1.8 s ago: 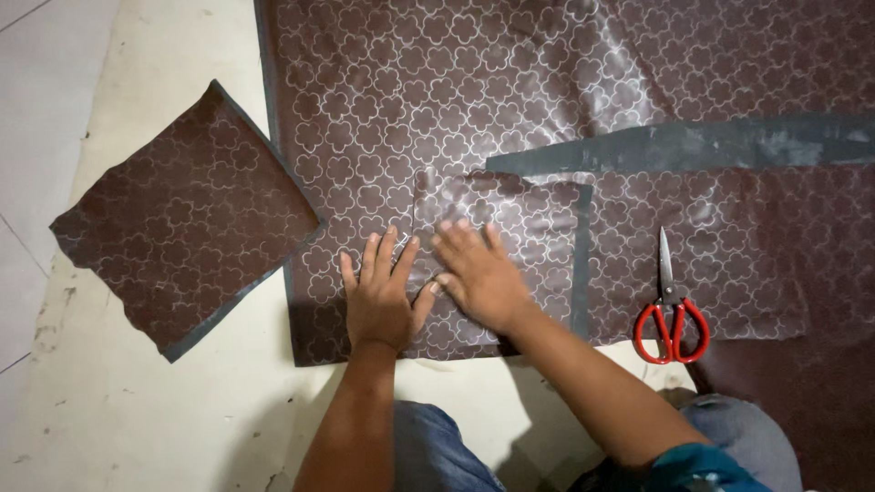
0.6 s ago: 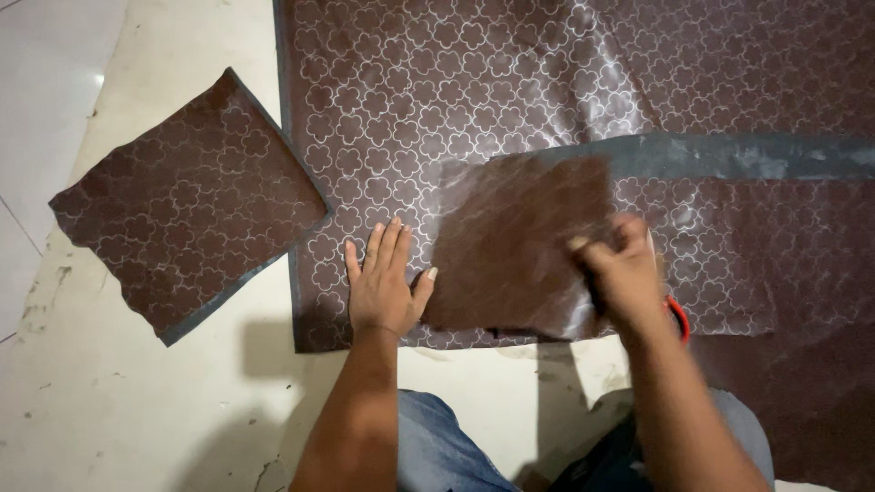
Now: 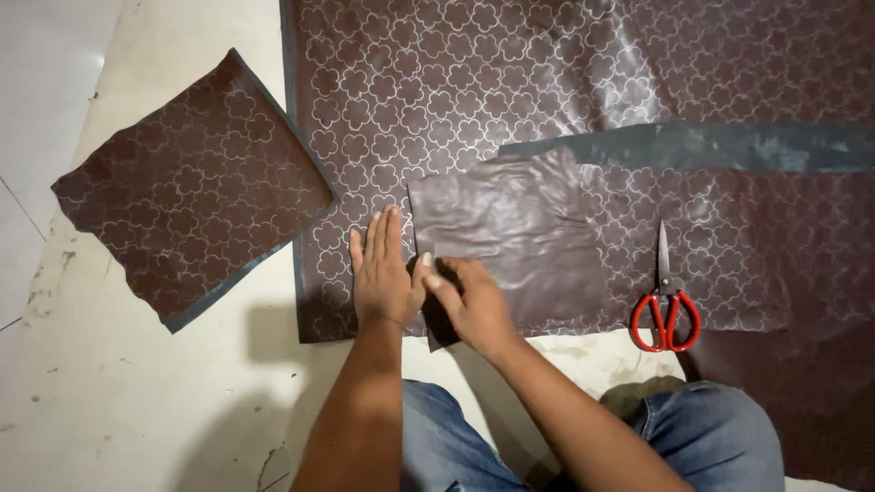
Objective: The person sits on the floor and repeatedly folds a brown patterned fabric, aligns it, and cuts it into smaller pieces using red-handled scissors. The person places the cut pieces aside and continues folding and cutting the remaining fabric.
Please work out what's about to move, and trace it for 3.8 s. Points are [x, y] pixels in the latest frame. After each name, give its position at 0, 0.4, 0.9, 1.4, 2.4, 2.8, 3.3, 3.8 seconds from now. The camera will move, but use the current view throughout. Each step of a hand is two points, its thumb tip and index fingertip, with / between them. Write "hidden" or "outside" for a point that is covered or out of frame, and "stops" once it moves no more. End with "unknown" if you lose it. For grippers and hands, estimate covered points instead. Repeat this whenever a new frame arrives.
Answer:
two-layer brown leather square, one side plain and one patterned: [506, 246] [504, 249] [496, 247] [526, 223] [495, 231] [487, 237] [480, 242] [477, 242]
left hand: [427, 257]/[394, 209] [442, 262]/[415, 214] [432, 258]/[401, 213] [425, 231]/[385, 192] [442, 285]/[430, 257] [494, 294]/[488, 273] [512, 295]/[507, 274] [508, 297]/[499, 274]
right hand: [442, 278]/[448, 256] [482, 273]/[494, 230] [555, 260]/[588, 239] [594, 250]/[596, 245] [574, 278]/[578, 270] [543, 285]/[542, 274] [517, 308]/[511, 290] [509, 312]/[509, 295]

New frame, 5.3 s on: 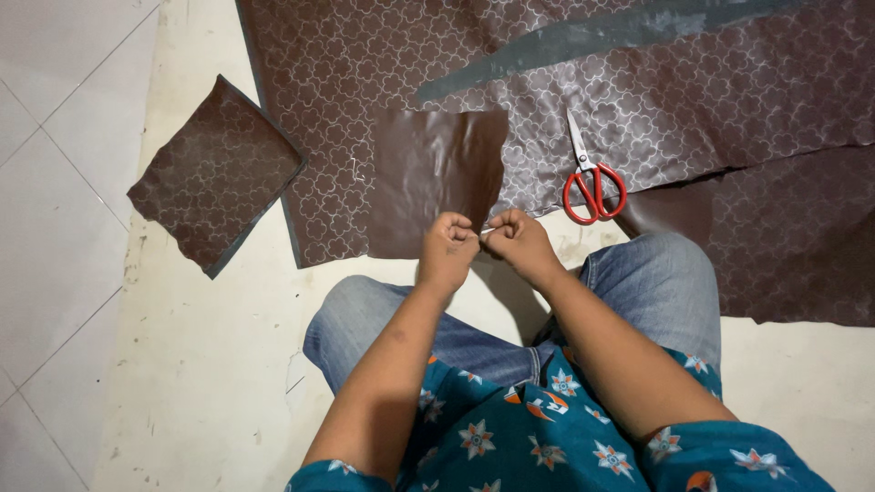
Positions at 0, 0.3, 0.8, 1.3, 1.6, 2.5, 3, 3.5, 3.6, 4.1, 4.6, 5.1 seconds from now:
two-layer brown leather square, one side plain and one patterned: [437, 180] [436, 182] [437, 183] [438, 191] [422, 179] [423, 189] [438, 202] [443, 213] [439, 200] [428, 189] [429, 189] [435, 179]
left hand: [477, 239]/[473, 223] [476, 238]/[475, 227] [456, 227]/[448, 218] [462, 229]/[460, 214] [476, 199]/[468, 186] [468, 195]/[446, 181] [416, 193]/[421, 210] [389, 224]/[385, 234] [380, 226]/[384, 236] [368, 213]/[401, 198] [350, 221]/[367, 210] [426, 172]/[438, 178]
right hand: [479, 232]/[483, 220] [481, 235]/[484, 219] [502, 221]/[506, 210] [473, 219]/[473, 216] [463, 187]/[461, 183] [467, 183]/[469, 181] [483, 163]/[489, 148] [496, 148]/[507, 142] [501, 138]/[512, 132] [487, 210]/[496, 202] [504, 189]/[517, 168] [491, 173]/[500, 154]

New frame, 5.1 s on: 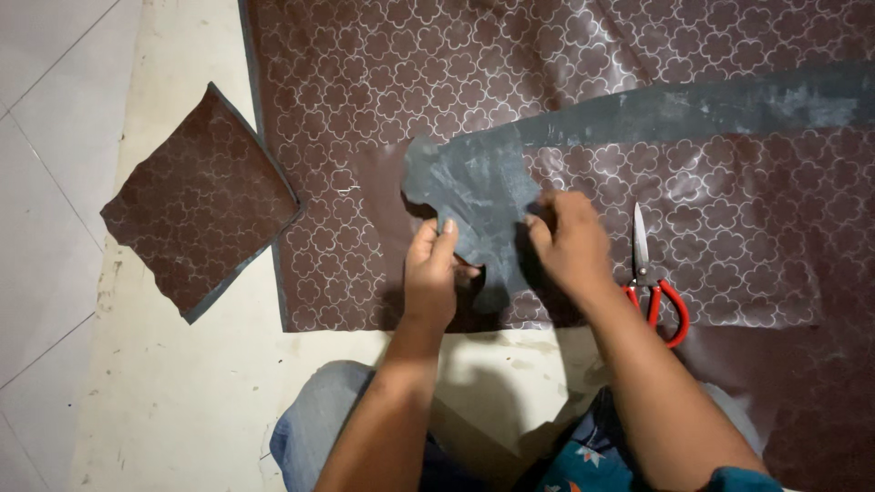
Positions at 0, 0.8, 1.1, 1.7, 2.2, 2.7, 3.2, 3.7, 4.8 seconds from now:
two-layer brown leather square, one side plain and one patterned: [458, 225] [465, 227] [468, 220] [466, 219] [464, 216] [453, 216] [454, 213] [458, 211] [476, 225]
left hand: [449, 224]/[462, 229] [426, 264]/[404, 218] [434, 260]/[412, 213] [417, 238]/[417, 231] [422, 256]/[410, 262] [394, 255]/[393, 250] [407, 253]/[422, 249] [424, 256]/[420, 252] [435, 243]/[404, 203]
right hand: [525, 226]/[540, 203] [520, 273]/[536, 216] [548, 253]/[544, 254] [440, 292]/[440, 270] [521, 269]/[522, 241] [528, 266]/[556, 223] [541, 247]/[571, 237] [566, 246]/[594, 220] [470, 215]/[490, 193]

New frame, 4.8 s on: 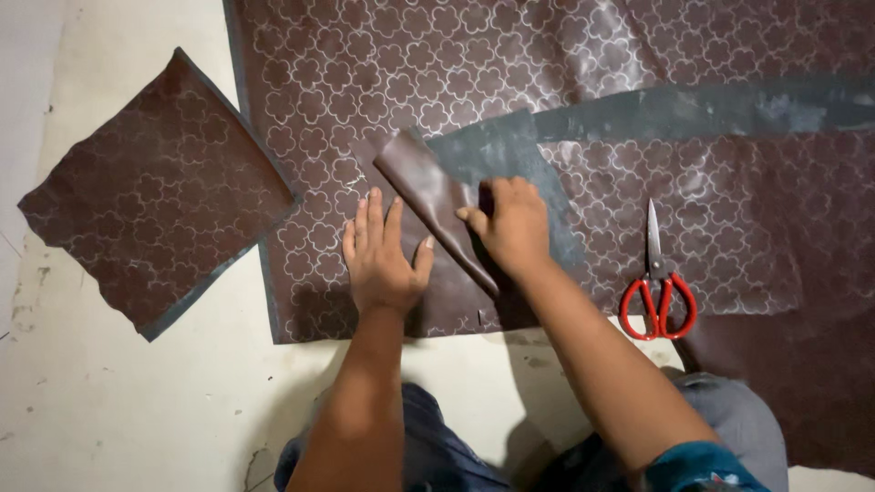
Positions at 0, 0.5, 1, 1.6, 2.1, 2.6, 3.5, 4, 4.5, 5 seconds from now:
two-layer brown leather square, one side plain and one patterned: [472, 221] [464, 210] [469, 212] [468, 210] [472, 213] [477, 221] [471, 213] [469, 212] [472, 208] [662, 32]
left hand: [428, 240]/[395, 198] [429, 243]/[396, 199] [416, 235]/[390, 198] [408, 236]/[387, 199] [410, 238]/[388, 200] [413, 241]/[391, 203] [413, 236]/[390, 199] [414, 235]/[386, 198] stops
right hand: [465, 211]/[486, 189] [554, 183]/[570, 182] [467, 260]/[477, 222] [449, 271]/[466, 222] [439, 266]/[445, 215] [431, 232]/[422, 183] [484, 278]/[499, 230] [553, 236]/[580, 210] [560, 217]/[573, 216] [581, 170]/[582, 131]

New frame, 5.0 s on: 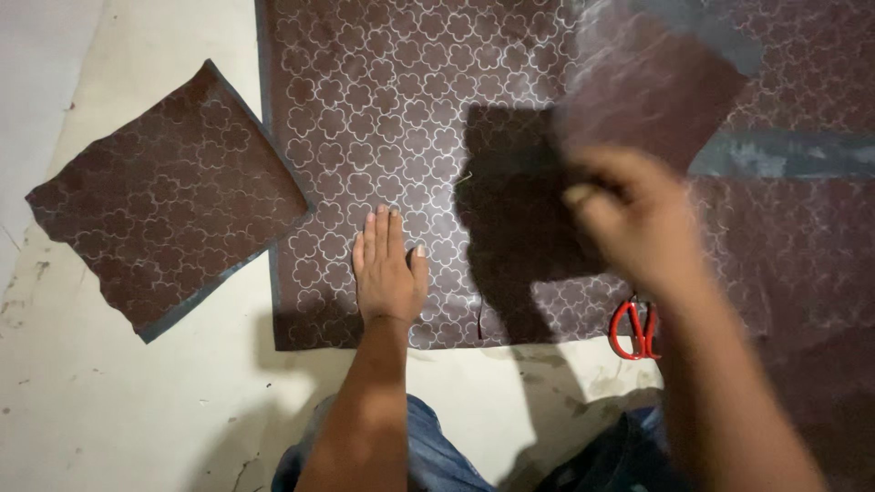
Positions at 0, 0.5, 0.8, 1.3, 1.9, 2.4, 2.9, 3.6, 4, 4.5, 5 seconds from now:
two-layer brown leather square, one side plain and one patterned: [654, 85] [481, 242] [480, 241] [482, 244] [480, 242] [484, 236] [486, 236] [463, 248] [459, 251] [468, 260] [455, 247]
left hand: [417, 248]/[389, 209] [413, 255]/[381, 213] [406, 259]/[389, 217] [379, 278]/[380, 237] [394, 260]/[383, 241] [421, 277]/[423, 276] [434, 280]/[439, 282] [380, 271]/[362, 265] [367, 270]/[358, 260] [493, 203]/[502, 170] [489, 320]/[479, 292]
right hand: [578, 198]/[581, 164] [443, 308]/[443, 284] [459, 293]/[472, 254] [415, 345]/[424, 290] [493, 302]/[530, 254] [434, 325]/[440, 287] [437, 305]/[445, 296] [436, 272]/[435, 257] [501, 215]/[525, 182] [431, 375]/[432, 383] [523, 274]/[528, 272]

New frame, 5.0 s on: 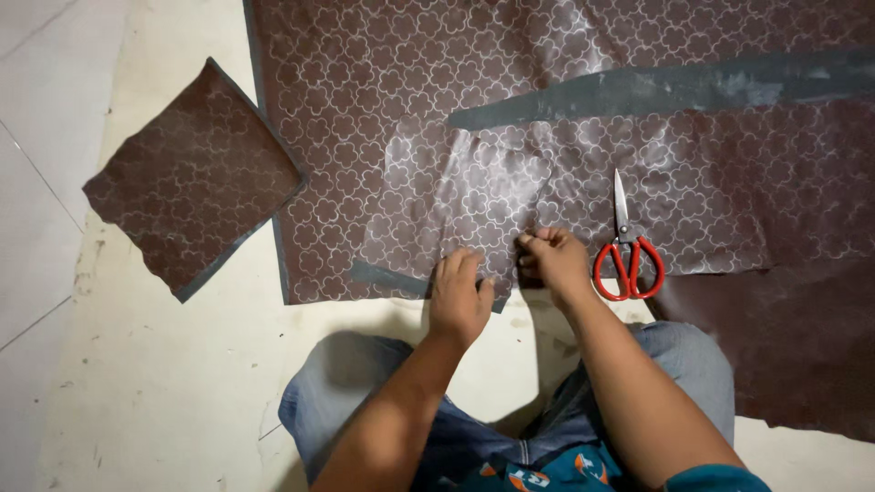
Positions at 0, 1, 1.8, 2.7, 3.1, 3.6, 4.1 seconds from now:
two-layer brown leather square, one side plain and one patterned: [454, 213] [454, 218] [464, 215] [469, 217] [474, 221] stops
left hand: [489, 280]/[479, 253] [471, 232]/[474, 231] [418, 227]/[422, 225] [415, 241]/[406, 201] [416, 239]/[405, 201] [416, 241]/[405, 202] [411, 239]/[396, 202]
right hand: [524, 235]/[530, 233] [512, 228]/[518, 230] [527, 212]/[544, 192] [444, 278]/[456, 232] [439, 235]/[444, 195] [463, 243]/[488, 201] [411, 208]/[418, 169]

